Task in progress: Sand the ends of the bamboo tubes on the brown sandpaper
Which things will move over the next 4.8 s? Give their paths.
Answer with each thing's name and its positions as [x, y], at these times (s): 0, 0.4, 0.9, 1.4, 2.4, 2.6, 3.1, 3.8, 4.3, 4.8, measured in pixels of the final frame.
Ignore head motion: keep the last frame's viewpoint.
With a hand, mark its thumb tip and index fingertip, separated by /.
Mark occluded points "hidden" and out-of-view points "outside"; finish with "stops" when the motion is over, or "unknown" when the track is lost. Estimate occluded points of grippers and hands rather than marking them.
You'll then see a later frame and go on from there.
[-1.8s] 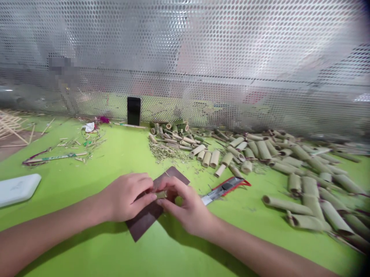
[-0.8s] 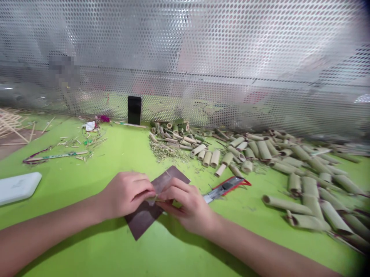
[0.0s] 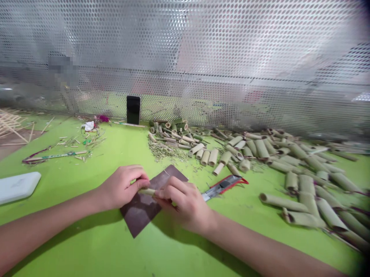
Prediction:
short thin bamboo tube: [148, 192] [154, 189] [154, 191] [154, 196] [156, 192] [158, 189] [156, 196] [158, 190] [162, 184] [156, 196]
left hand: [149, 178]/[144, 188] [117, 146]/[115, 150] [102, 140]/[97, 146] [156, 208]/[146, 196] [162, 193]/[153, 198] [157, 190]/[151, 200] [156, 188]/[147, 200] [148, 182]/[140, 191] [96, 141]/[95, 142] [154, 212]/[147, 198]
right hand: [158, 192]/[160, 198] [162, 191]/[163, 194] [159, 191]/[157, 190] [156, 189]/[158, 187] [161, 196]/[159, 193] [158, 194]/[161, 195] [159, 197]/[161, 197] [155, 192]/[159, 194] [160, 189]/[160, 186] [157, 195]/[154, 192]

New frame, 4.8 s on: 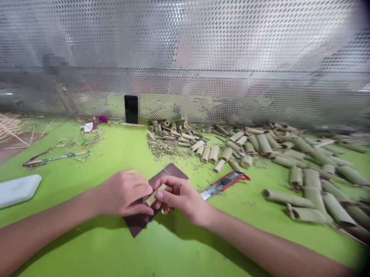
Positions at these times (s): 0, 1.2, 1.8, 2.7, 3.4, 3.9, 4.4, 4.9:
short thin bamboo tube: [155, 195] [155, 191] [162, 181] [158, 187] [157, 193] [153, 197] [156, 195] [156, 199]
left hand: [154, 212]/[146, 198] [147, 194]/[141, 201] [110, 148]/[105, 149] [152, 198]/[146, 204] [105, 149]/[97, 156] [150, 186]/[147, 192] [146, 183]/[142, 192] [156, 191]/[146, 208]
right hand: [155, 195]/[153, 192] [149, 193]/[157, 203] [160, 178]/[162, 192] [153, 191]/[157, 197] [154, 196]/[157, 203] [148, 204]/[155, 209] [150, 202]/[163, 206] [153, 206]/[165, 209]

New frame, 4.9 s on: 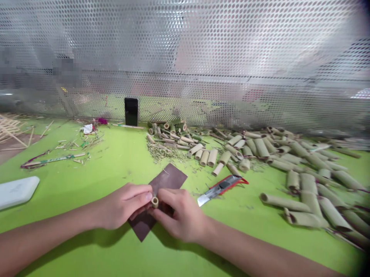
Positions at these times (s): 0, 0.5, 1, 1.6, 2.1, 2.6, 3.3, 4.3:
short thin bamboo tube: [155, 202] [155, 201] [165, 186] [155, 194] [155, 196] [155, 197] [157, 194] [156, 192]
left hand: [155, 193]/[145, 210] [149, 200]/[144, 208] [128, 163]/[124, 172] [154, 194]/[146, 198] [153, 194]/[148, 203] [151, 195]/[147, 202] [142, 188]/[138, 196] [150, 199]/[145, 198]
right hand: [151, 208]/[164, 211] [154, 208]/[155, 206] [162, 189]/[160, 189] [156, 197]/[153, 194] [155, 198]/[156, 198] [155, 199]/[157, 199] [158, 197]/[157, 198] [154, 186]/[155, 194]

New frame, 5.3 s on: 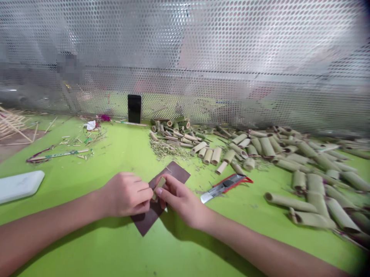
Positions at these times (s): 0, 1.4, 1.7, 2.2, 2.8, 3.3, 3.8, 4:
left hand: [149, 194]/[143, 200] [154, 194]/[147, 196] [155, 197]/[150, 197] [158, 201]/[152, 197] [158, 200]/[151, 199] [157, 200]/[151, 199] [158, 202]/[150, 203] [157, 200]/[151, 203]
right hand: [153, 187]/[156, 192] [157, 186]/[156, 181] [158, 182]/[155, 182] [159, 185]/[155, 181] [158, 186]/[155, 183] [159, 187]/[155, 183] [159, 189]/[156, 187] [159, 189]/[157, 187]

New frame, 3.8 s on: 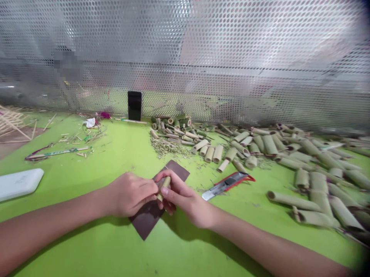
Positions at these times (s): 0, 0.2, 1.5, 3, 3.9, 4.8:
left hand: [159, 200]/[151, 201] [158, 198]/[152, 201] [154, 195]/[148, 202] [110, 148]/[105, 152] [157, 202]/[152, 197] [126, 156]/[123, 161]
right hand: [161, 187]/[157, 185] [161, 187]/[158, 186] [155, 188]/[158, 188] [161, 192]/[159, 185] [155, 197]/[158, 192] [155, 194]/[156, 193]

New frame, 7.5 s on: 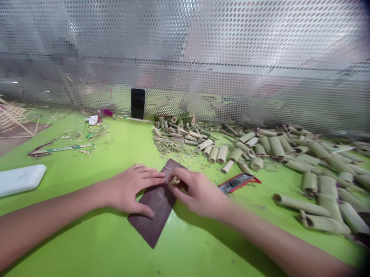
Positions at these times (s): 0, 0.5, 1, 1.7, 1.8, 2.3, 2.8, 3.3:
short thin bamboo tube: [176, 181] [166, 210] [169, 187] [166, 188] [163, 195] [158, 202] [160, 211] [166, 180]
brown sandpaper sheet: [158, 202] [159, 203] [158, 203] [143, 207] stops
left hand: [157, 220]/[165, 179] [159, 221]/[165, 179] [153, 222]/[164, 179] [154, 211]/[163, 177] stops
right hand: [169, 186]/[170, 186] [168, 195]/[171, 200] [170, 186]/[173, 191] [166, 189]/[166, 192] [163, 191]/[164, 195] [164, 194]/[164, 197] [170, 204]/[162, 204] [169, 182]/[166, 183]

